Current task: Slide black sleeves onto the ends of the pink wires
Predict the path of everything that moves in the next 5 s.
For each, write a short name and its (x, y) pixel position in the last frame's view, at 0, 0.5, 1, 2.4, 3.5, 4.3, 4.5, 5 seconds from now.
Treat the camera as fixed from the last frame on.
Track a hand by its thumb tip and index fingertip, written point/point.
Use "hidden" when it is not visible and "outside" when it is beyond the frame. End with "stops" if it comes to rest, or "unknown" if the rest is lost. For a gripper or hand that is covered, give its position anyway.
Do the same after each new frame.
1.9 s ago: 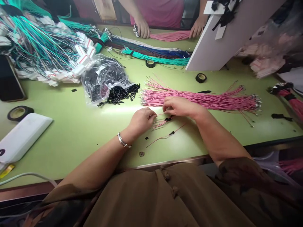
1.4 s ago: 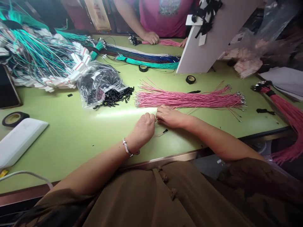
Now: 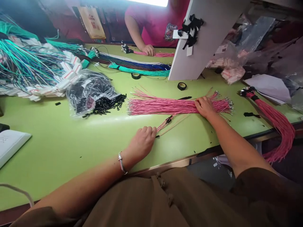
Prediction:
bundle of pink wires: (180, 107) (180, 113) (172, 113) stops
small bunch of sleeved pink wires: (163, 125) (161, 133) (143, 136) stops
pink wire: hidden hidden (132, 114) (136, 115) (141, 116) (136, 120) (142, 124) hidden
black sleeve: hidden hidden hidden (128, 115) (135, 118) (136, 121) (149, 124) hidden
left hand: (150, 137)/(154, 132) (151, 148)/(155, 143) (101, 112)/(106, 110) (129, 114)/(126, 113) (137, 117)/(136, 116) (136, 123)/(134, 117) (137, 127)/(137, 126) (103, 116)/(108, 116)
right hand: (195, 102)/(195, 102) (190, 104)/(191, 104) (135, 114)/(135, 115) (139, 116)/(140, 118) (141, 117)/(143, 120) (137, 125)/(138, 125) (152, 126)/(152, 128) (137, 120)/(137, 122)

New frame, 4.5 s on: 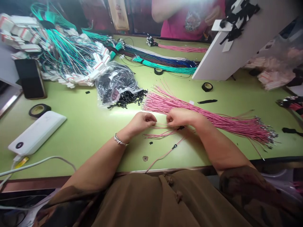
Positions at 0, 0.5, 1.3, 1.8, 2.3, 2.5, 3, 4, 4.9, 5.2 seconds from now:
pink wire: hidden (154, 113) (155, 112) (156, 112) (155, 113) (155, 113) (156, 116) (164, 123) hidden hidden
black sleeve: hidden (125, 107) (145, 110) (145, 110) (149, 112) (150, 114) (153, 117) (171, 124) hidden hidden
left hand: (156, 125)/(157, 123) (125, 108)/(129, 108) (145, 108)/(143, 107) (145, 109)/(144, 108) (152, 113)/(148, 113) (150, 115)/(149, 114) (151, 117)/(153, 119) (158, 125)/(157, 123) (133, 107)/(132, 107) (133, 107)/(134, 108)
right hand: (171, 126)/(172, 128) (157, 117)/(156, 119) (157, 115)/(158, 117) (158, 115)/(159, 117) (157, 117)/(158, 119) (159, 119)/(159, 122) (159, 119)/(160, 122) (174, 122)/(173, 123) (157, 118)/(159, 118) (159, 114)/(160, 116)

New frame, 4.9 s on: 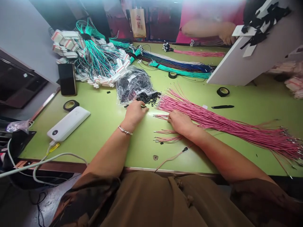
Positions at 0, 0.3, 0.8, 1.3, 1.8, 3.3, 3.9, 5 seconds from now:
pink wire: (163, 116) (166, 116) (166, 115) (168, 113) (168, 114) (178, 133) hidden hidden
black sleeve: hidden hidden (145, 106) (159, 112) (161, 114) (186, 129) hidden hidden
left hand: (146, 108)/(145, 107) (146, 107)/(147, 109) (146, 107)/(148, 107) (162, 113)/(162, 111) (163, 115)/(163, 113) (170, 134)/(173, 135) (141, 106)/(144, 108) (167, 114)/(163, 114)
right hand: (169, 119)/(170, 119) (171, 116)/(171, 118) (169, 117)/(170, 119) (172, 113)/(175, 116) (172, 115)/(174, 117) (187, 128)/(187, 127) (168, 120)/(170, 122) (169, 120)/(170, 122)

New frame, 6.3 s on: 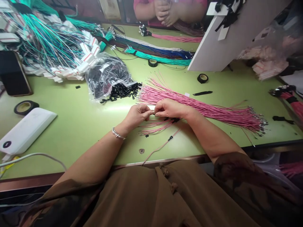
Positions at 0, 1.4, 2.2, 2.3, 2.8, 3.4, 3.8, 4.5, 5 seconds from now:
pink wire: hidden (148, 109) (149, 106) (149, 106) (148, 106) (150, 109) (150, 106) (152, 108) (161, 119)
black sleeve: hidden (134, 98) (138, 102) (138, 102) (139, 103) (145, 108) (145, 107) (151, 109) (168, 117)
left hand: (155, 113)/(150, 116) (132, 99)/(134, 100) (139, 102)/(138, 102) (139, 103)/(139, 103) (139, 103)/(138, 103) (147, 110)/(147, 108) (148, 108)/(146, 105) (151, 111)/(151, 112) (150, 119)/(155, 121)
right hand: (157, 116)/(157, 117) (152, 110)/(151, 112) (154, 108)/(152, 110) (154, 108)/(152, 110) (154, 109)/(152, 110) (154, 110)/(154, 113) (153, 106)/(155, 109) (152, 110)/(152, 111) (174, 118)/(177, 119)

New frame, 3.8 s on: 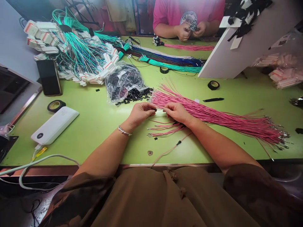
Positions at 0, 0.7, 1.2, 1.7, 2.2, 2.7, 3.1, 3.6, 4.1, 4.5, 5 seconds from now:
pink wire: (160, 110) (162, 112) (170, 123) hidden hidden hidden hidden hidden hidden hidden hidden
pink wire: hidden hidden hidden (160, 107) (159, 110) (161, 109) (160, 107) (159, 109) (162, 110) (164, 119) hidden
black sleeve: (156, 110) (161, 113) (177, 122) hidden hidden hidden hidden hidden hidden hidden hidden
black sleeve: hidden hidden hidden hidden hidden (138, 103) (151, 106) (152, 109) (162, 115) (170, 119) hidden
left hand: (158, 112)/(156, 109) (160, 115)/(161, 115) (160, 123)/(164, 125) (153, 119)/(153, 121) (129, 104)/(132, 104) (136, 105)/(137, 106) (152, 106)/(151, 106) (155, 110)/(154, 109) (163, 116)/(159, 115) (161, 117)/(161, 116) (138, 106)/(143, 105)
right hand: (163, 110)/(165, 114) (162, 114)/(161, 115) (183, 123)/(186, 124) (164, 108)/(164, 109) (164, 111)/(162, 111) (166, 112)/(166, 113) (164, 108)/(163, 110) (163, 110)/(163, 114) (163, 108)/(163, 113) (174, 120)/(171, 121) (165, 116)/(168, 116)

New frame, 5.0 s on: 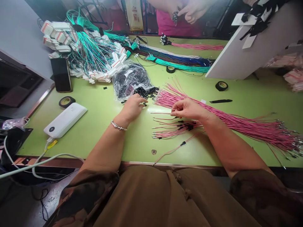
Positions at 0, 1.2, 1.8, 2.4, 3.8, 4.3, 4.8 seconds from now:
pink wire: (166, 113) (165, 112) (165, 108) (166, 107) (167, 115) (165, 120) hidden
black sleeve: hidden hidden (158, 106) (158, 106) (167, 115) hidden hidden
left hand: (144, 105)/(148, 104) (142, 107)/(146, 106) (158, 106)/(158, 104) (157, 107)/(158, 105) (170, 115)/(165, 112) (160, 120)/(160, 121) (147, 103)/(149, 104)
right hand: (171, 115)/(173, 116) (171, 111)/(169, 112) (170, 111)/(169, 113) (172, 109)/(171, 112) (168, 116)/(168, 118) (168, 112)/(167, 112) (168, 111)/(168, 112)

